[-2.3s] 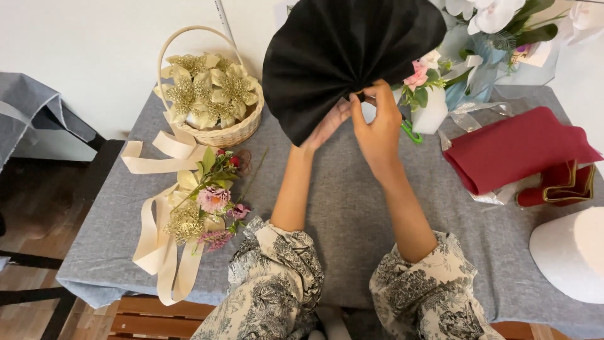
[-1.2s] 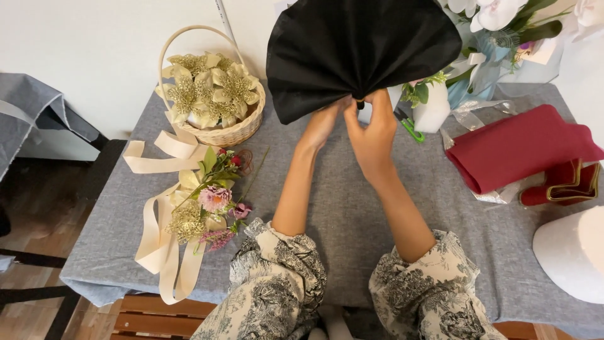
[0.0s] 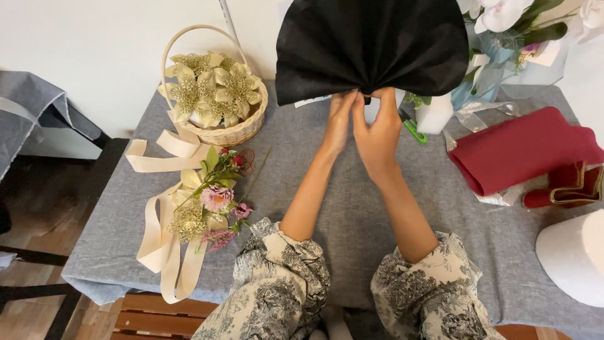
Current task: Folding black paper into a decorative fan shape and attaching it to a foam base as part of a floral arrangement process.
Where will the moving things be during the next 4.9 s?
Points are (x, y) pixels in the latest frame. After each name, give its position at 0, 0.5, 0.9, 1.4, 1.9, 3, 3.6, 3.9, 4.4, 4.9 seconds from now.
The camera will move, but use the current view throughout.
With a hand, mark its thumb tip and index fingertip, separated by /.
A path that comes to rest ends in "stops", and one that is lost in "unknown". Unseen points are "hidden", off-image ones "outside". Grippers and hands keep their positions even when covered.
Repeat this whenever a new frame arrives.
large black pleated paper fan: (370, 45) (378, 45) (374, 45) (369, 47) (363, 52) (309, 75) (298, 93) (305, 92) (317, 103) (369, 109)
left hand: (356, 94)/(354, 77) (362, 96)/(360, 78) (369, 99)/(360, 75) (370, 96)/(353, 81) (320, 97)/(347, 91) (304, 124)/(308, 111) (291, 132)/(288, 125) (301, 126)/(297, 119) (326, 113)/(319, 102) (364, 104)/(349, 88)
right hand: (362, 96)/(367, 97) (367, 97)/(372, 99) (367, 96)/(370, 100) (362, 96)/(368, 100) (358, 100)/(363, 101) (309, 126)/(315, 128) (297, 138)/(303, 140) (306, 133)/(310, 134) (322, 134)/(325, 135) (369, 124)/(370, 119)

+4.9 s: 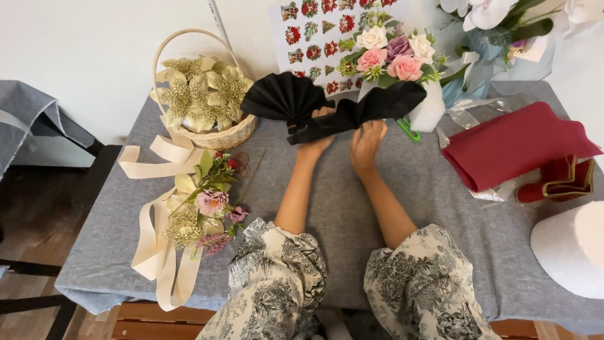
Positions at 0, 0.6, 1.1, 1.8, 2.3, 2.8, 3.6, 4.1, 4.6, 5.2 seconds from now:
large black pleated paper fan: (361, 111) (396, 115) (381, 125) (376, 115) (378, 109) (376, 88) (375, 81) (367, 79) (367, 78) (360, 82)
white foam block with flowers: (385, 70) (391, 72) (342, 74) (337, 87) (342, 89) (339, 83) (344, 78) (343, 154) (354, 171) (386, 172)
left hand: (355, 107)/(340, 91) (378, 112)/(359, 86) (366, 113)/(330, 92) (339, 106)/(327, 94) (339, 104)/(326, 91) (344, 120)/(331, 91) (361, 115)/(351, 112) (361, 112)/(356, 113) (375, 109)/(361, 115) (374, 108)/(356, 110)
right hand: (361, 127)/(362, 122) (387, 122)/(406, 111) (373, 122)/(393, 111) (357, 125)/(372, 111) (369, 126)/(376, 112) (365, 116)/(370, 114) (365, 113)/(370, 108) (358, 114)/(364, 113) (356, 118)/(363, 113) (349, 116)/(356, 123)

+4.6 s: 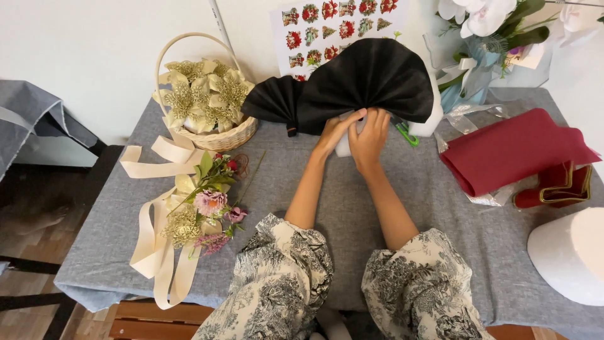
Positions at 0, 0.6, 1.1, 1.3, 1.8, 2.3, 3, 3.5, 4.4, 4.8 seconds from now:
large black pleated paper fan: (368, 79) (361, 83) (359, 82) (359, 82) (358, 79) (356, 81) (333, 76) (350, 81) (337, 59) (337, 59)
white foam block with flowers: (344, 144) (342, 143) (341, 143) (341, 144) (343, 145) (342, 146) (337, 131) (347, 135) (341, 124) (342, 126)
left hand: (375, 109)/(362, 116) (375, 108)/(357, 111) (371, 110)/(349, 119) (371, 106)/(351, 118) (373, 107)/(351, 116) (369, 104)/(351, 108) (346, 97)/(327, 104) (365, 103)/(340, 113) (351, 83)/(334, 95) (344, 83)/(331, 92)
right hand: (357, 118)/(364, 113) (350, 117)/(357, 123) (350, 117)/(357, 121) (351, 119)/(356, 117) (354, 118)/(357, 119) (351, 118)/(354, 118) (392, 110)/(382, 114) (374, 129)/(369, 132) (283, 158)/(281, 153) (292, 152)/(288, 149)

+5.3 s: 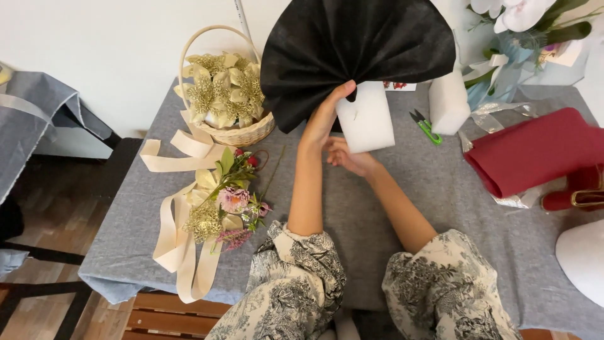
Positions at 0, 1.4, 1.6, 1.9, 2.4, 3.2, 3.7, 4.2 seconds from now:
large black pleated paper fan: (351, 47) (336, 45) (337, 44) (333, 43) (330, 42) (320, 43) (381, 49) (408, 55)
white foam block with flowers: (364, 115) (353, 110) (353, 109) (353, 108) (361, 100) (362, 94) (392, 105) (393, 111)
tan rubber band: hidden hidden (378, 138) (389, 104) (400, 83) (400, 91) hidden hidden
left hand: (364, 72)/(348, 78) (350, 66)/(332, 67) (351, 66)/(331, 68) (352, 64)/(331, 67) (345, 69)/(342, 62) (351, 64)/(331, 56) (400, 83)/(379, 72) (403, 99)/(396, 95)
right hand: (327, 147)/(321, 143) (383, 131)/(375, 128) (376, 125)/(367, 120) (394, 105)/(384, 87) (386, 93)/(411, 61) (384, 101)/(414, 61) (372, 106)/(399, 74) (395, 105)/(415, 70)

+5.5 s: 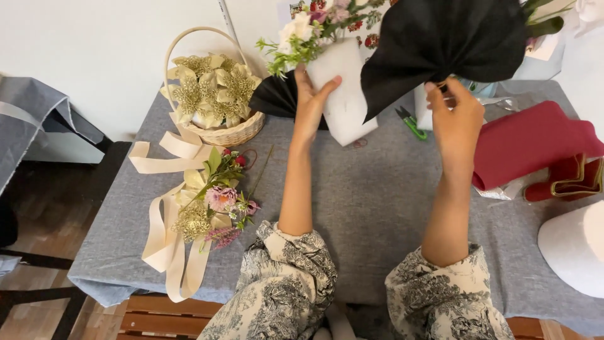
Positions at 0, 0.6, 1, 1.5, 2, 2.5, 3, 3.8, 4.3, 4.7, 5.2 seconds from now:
large black pleated paper fan: (444, 40) (383, 134) (377, 146) stops
white foam block with flowers: (335, 76) (311, 76) (300, 69) (325, 69) (340, 57) (325, 47) (332, 60) (335, 58) (354, 64) (356, 65) (359, 66)
tan rubber band: hidden hidden (374, 103) (380, 95) (391, 89) (385, 81) (374, 74) (378, 91) (382, 99) (381, 100) (381, 113)
left hand: (339, 78)/(308, 59) (314, 73)/(279, 61) (294, 70)/(267, 76) (314, 72)/(293, 79) (365, 77)/(298, 71) (371, 83)/(288, 75) (350, 76)/(309, 72) (355, 90)/(301, 71) (365, 106)/(325, 69) (369, 117)/(324, 71) (365, 127)/(331, 61)
right hand: (431, 87)/(428, 90) (399, 156)/(414, 159) (354, 122)/(382, 79) (357, 106)/(398, 60) (371, 95)/(414, 56) (363, 94)/(402, 59) (353, 97)/(397, 57) (403, 75)/(395, 56) (418, 70)/(399, 54) (404, 75)/(389, 74) (409, 81)/(395, 85)

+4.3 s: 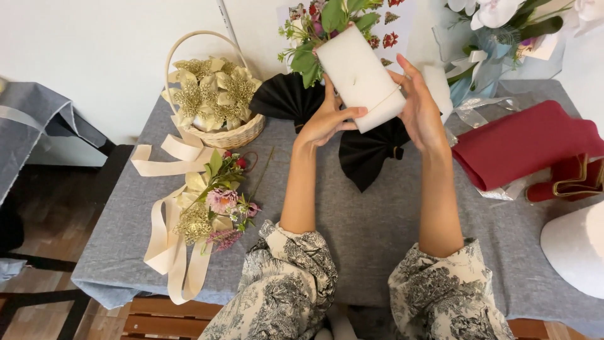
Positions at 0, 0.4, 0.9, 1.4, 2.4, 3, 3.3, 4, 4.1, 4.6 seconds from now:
white foam block with flowers: (353, 66) (356, 67) (358, 68) (352, 70) (374, 64) (411, 53) (403, 54) (384, 61) (383, 63) (353, 71)
tan rubber band: (382, 101) (381, 101) (381, 114) (375, 114) (392, 113) (408, 99) (403, 100) (390, 105) (390, 106) (354, 88)
left hand: (364, 108)/(324, 71) (369, 119)/(324, 74) (365, 128)/(330, 63) (356, 123)/(324, 67) (378, 117)/(339, 64) (387, 104)/(386, 103) (382, 105)/(379, 106) (369, 112)/(373, 107) (363, 116)/(366, 109) (340, 81)/(347, 81)
right hand: (417, 72)/(398, 56) (404, 76)/(389, 76) (408, 82)/(394, 87) (403, 87)/(394, 92) (404, 77)/(393, 85) (437, 66)/(419, 61) (428, 68)/(412, 63) (412, 65)/(399, 75) (412, 66)/(398, 76) (373, 84)/(368, 82)

